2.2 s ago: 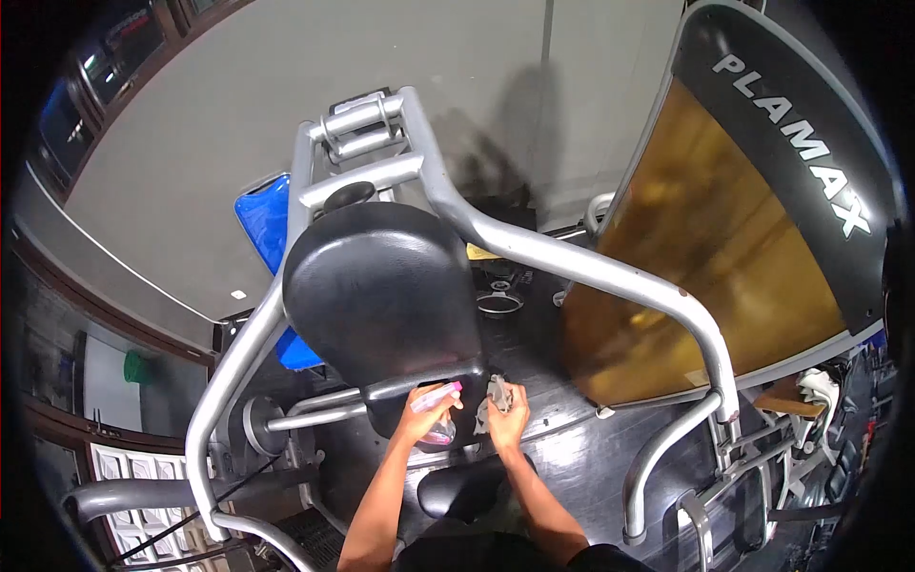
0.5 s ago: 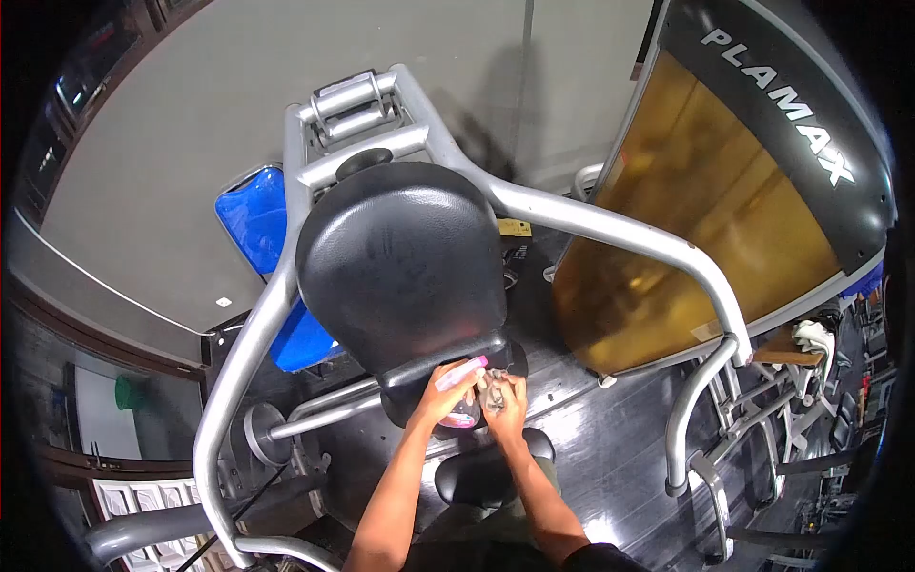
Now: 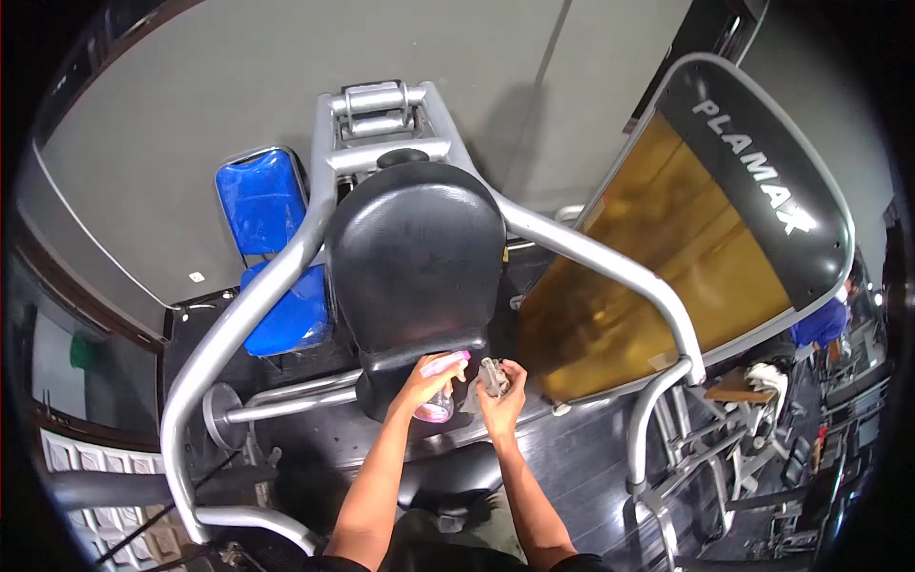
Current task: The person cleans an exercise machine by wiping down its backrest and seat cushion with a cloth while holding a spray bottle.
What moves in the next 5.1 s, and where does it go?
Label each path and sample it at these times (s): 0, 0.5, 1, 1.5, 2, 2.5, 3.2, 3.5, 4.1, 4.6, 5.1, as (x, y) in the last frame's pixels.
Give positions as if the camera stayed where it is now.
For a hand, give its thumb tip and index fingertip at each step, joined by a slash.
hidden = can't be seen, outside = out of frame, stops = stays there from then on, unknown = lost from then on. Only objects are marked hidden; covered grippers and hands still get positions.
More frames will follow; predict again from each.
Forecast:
clear spray bottle with pink nozzle: (439, 386) (422, 432) (417, 481) (418, 484) (404, 476) (386, 464) (383, 464) (377, 461) (368, 464) (359, 468) (360, 464)
gray cleaning cloth: (488, 382) (486, 390) (453, 409) (439, 416) (428, 420) (412, 424) (403, 417) (395, 413) (393, 428) (374, 426) (358, 407)
left hand: (464, 363)/(465, 369) (431, 405)/(434, 407) (420, 462)/(420, 459) (419, 463)/(420, 462) (408, 456)/(408, 453) (393, 447)/(395, 447) (386, 444)/(391, 446) (374, 436)/(382, 442) (364, 441)/(371, 447) (355, 445)/(361, 447) (354, 441)/(362, 444)
right hand: (482, 384)/(497, 368) (484, 392)/(490, 373) (466, 407)/(447, 399) (454, 413)/(433, 404) (442, 415)/(421, 407) (428, 421)/(407, 410) (418, 413)/(394, 404) (408, 409)/(390, 395) (409, 425)/(383, 416) (391, 417)/(367, 412) (363, 391)/(358, 386)

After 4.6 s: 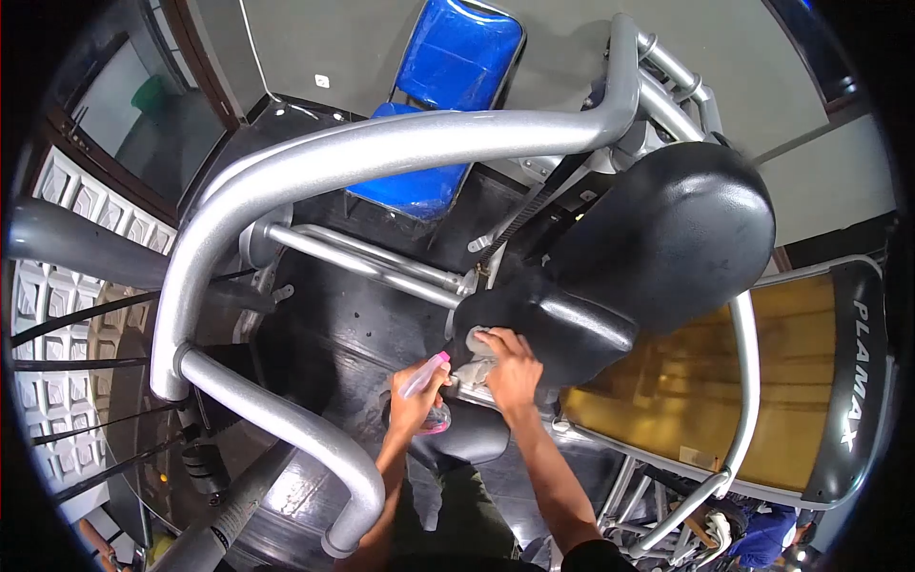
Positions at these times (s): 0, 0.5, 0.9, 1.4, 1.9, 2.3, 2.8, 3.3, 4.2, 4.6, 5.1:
clear spray bottle with pink nozzle: (430, 393) (432, 389) (422, 385) (418, 388) (406, 394) (406, 400) (419, 401) (439, 407) (471, 412) (478, 408) (492, 404)
gray cleaning cloth: (476, 356) (466, 323) (472, 330) (461, 328) (450, 336) (442, 327) (478, 361) (498, 370) (543, 379) (543, 386) (553, 385)
left hand: (446, 367)/(446, 371) (445, 361)/(448, 367) (434, 358)/(435, 361) (430, 360)/(434, 367) (416, 368)/(422, 373) (414, 376)/(422, 378) (437, 376)/(436, 382) (458, 386)/(455, 388) (492, 396)/(488, 394) (499, 393)/(492, 397) (509, 389)/(505, 393)
right hand: (499, 359)/(482, 338) (485, 310)/(483, 303) (480, 316)/(478, 312) (472, 322)/(465, 313) (456, 332)/(451, 330) (461, 327)/(457, 318) (496, 367)/(478, 349) (510, 377)/(501, 357) (548, 382)/(556, 366) (543, 390)/(557, 374) (548, 380)/(567, 374)

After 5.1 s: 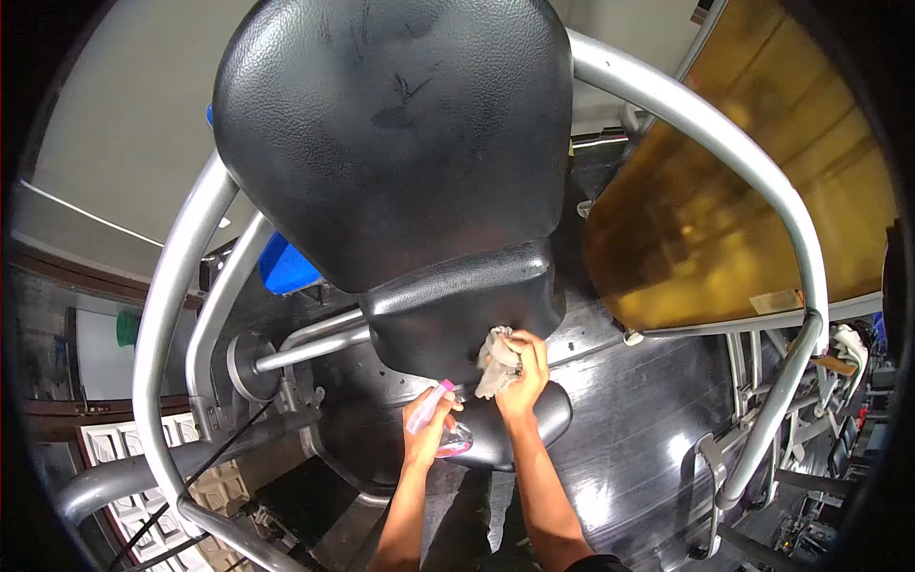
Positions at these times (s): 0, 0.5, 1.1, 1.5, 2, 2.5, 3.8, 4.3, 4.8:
clear spray bottle with pink nozzle: (440, 419) (442, 415) (443, 409) (450, 399) (488, 355) (496, 350) (494, 343) stops
gray cleaning cloth: (497, 360) (514, 355) (528, 344) (534, 352) (555, 341) (564, 330) (569, 293) (574, 304) (564, 326)
left hand: (448, 395)/(454, 399) (454, 390)/(458, 394) (457, 386)/(460, 388) (461, 373)/(462, 380) (517, 340)/(512, 344) (522, 341)/(519, 343) (518, 333)/(516, 343) (522, 329)/(520, 337) (523, 326)/(520, 333)
right hand: (493, 357)/(504, 339) (508, 347)/(525, 335) (525, 332)/(545, 323) (525, 345)/(544, 336) (558, 333)/(569, 323) (570, 329)/(576, 305) (565, 299)/(567, 268) (571, 304)/(574, 282) (565, 309)/(567, 303)

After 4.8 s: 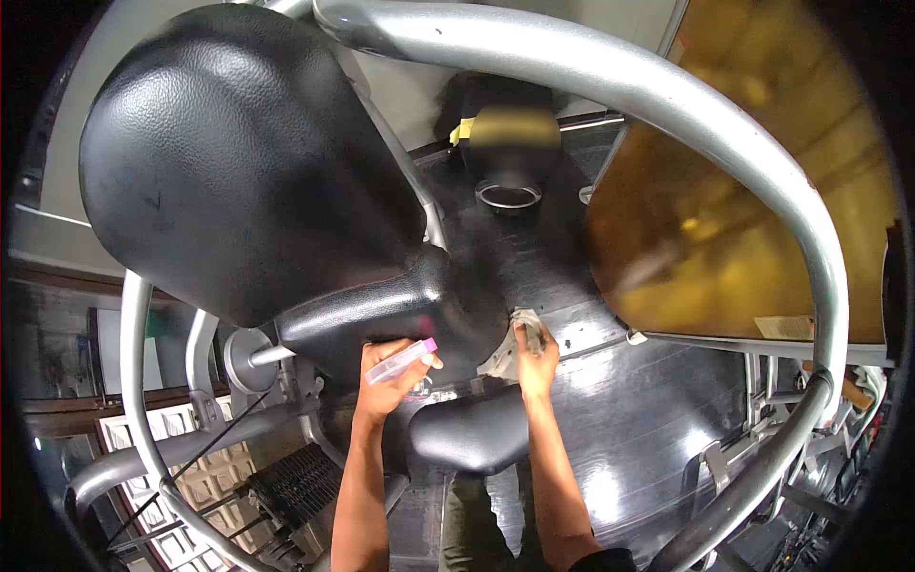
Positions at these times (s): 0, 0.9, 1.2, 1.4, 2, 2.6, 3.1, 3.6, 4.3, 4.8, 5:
clear spray bottle with pink nozzle: (405, 368) (453, 403) (448, 404) (442, 411) (450, 414) (453, 410) (458, 406) (458, 402) (447, 413) (438, 429) (436, 433)
gray cleaning cloth: (515, 343) (531, 373) (525, 364) (493, 368) (518, 344) (531, 315) (525, 343) (516, 360) (504, 363) (485, 385) (472, 382)
left hand: (432, 357)/(433, 362) (470, 382)/(460, 400) (460, 385)/(461, 393) (451, 389)/(454, 393) (460, 397)/(462, 395) (467, 398)/(469, 393) (475, 390)/(475, 394) (476, 384)/(474, 389) (458, 392)/(462, 399) (450, 414)/(453, 411) (446, 418)/(449, 414)
right hand: (515, 326)/(521, 318) (529, 362)/(538, 353) (511, 357)/(530, 341) (477, 369)/(491, 354) (504, 346)/(512, 327) (518, 316)/(520, 303) (510, 338)/(508, 337) (505, 354)/(508, 346) (487, 363)/(504, 346) (475, 383)/(479, 360) (476, 380)/(466, 359)

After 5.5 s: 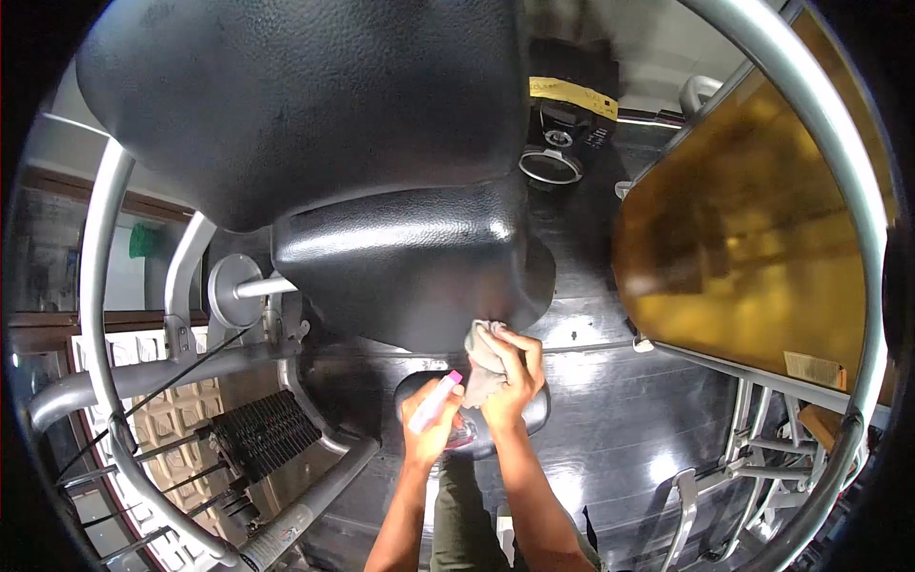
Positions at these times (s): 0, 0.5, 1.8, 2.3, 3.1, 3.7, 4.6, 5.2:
clear spray bottle with pink nozzle: (442, 410) (408, 419) (356, 427) (337, 424) (322, 414) (319, 409) (308, 398) (292, 404)
gray cleaning cloth: (485, 360) (474, 362) (421, 361) (398, 364) (377, 360) (351, 357) (346, 357) (362, 331)
left hand: (458, 393)/(459, 394) (420, 399)/(424, 396) (367, 411)/(375, 417) (350, 411)/(355, 415) (335, 401)/(340, 404) (329, 396)/(335, 403) (321, 384)/(324, 387) (298, 387)/(305, 394)
right hand: (484, 356)/(485, 330) (477, 354)/(472, 333) (430, 357)/(413, 339) (397, 357)/(397, 340) (372, 348)/(378, 335) (355, 351)/(344, 333) (355, 358)/(341, 334) (316, 326)/(313, 315)

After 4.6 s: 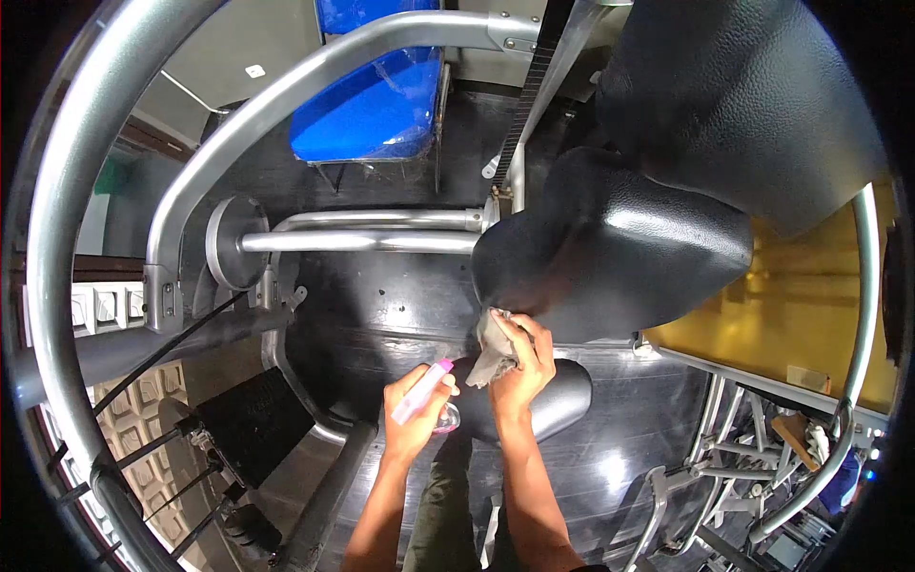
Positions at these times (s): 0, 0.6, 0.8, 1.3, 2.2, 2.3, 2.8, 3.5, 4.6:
clear spray bottle with pink nozzle: (427, 399) (402, 408) (404, 416) (406, 427) (407, 431) (409, 430) (440, 430) (465, 434) (488, 439)
gray cleaning cloth: (492, 346) (543, 317) (498, 318) (493, 321) (505, 335) (510, 338) (535, 335) (548, 332) (546, 359)
left hand: (452, 381)/(452, 384) (418, 386)/(422, 394) (419, 396)/(424, 403) (422, 408)/(425, 413) (420, 414)/(425, 416) (421, 414)/(426, 416) (453, 414)/(459, 419) (480, 408)/(479, 420) (507, 416)/(504, 422)
right hand: (493, 347)/(497, 318) (459, 305)/(455, 290) (452, 316)/(454, 310) (456, 319)/(461, 315) (456, 333)/(464, 327) (467, 342)/(472, 337) (494, 353)/(500, 345) (508, 356)/(512, 348) (542, 355)/(538, 346)

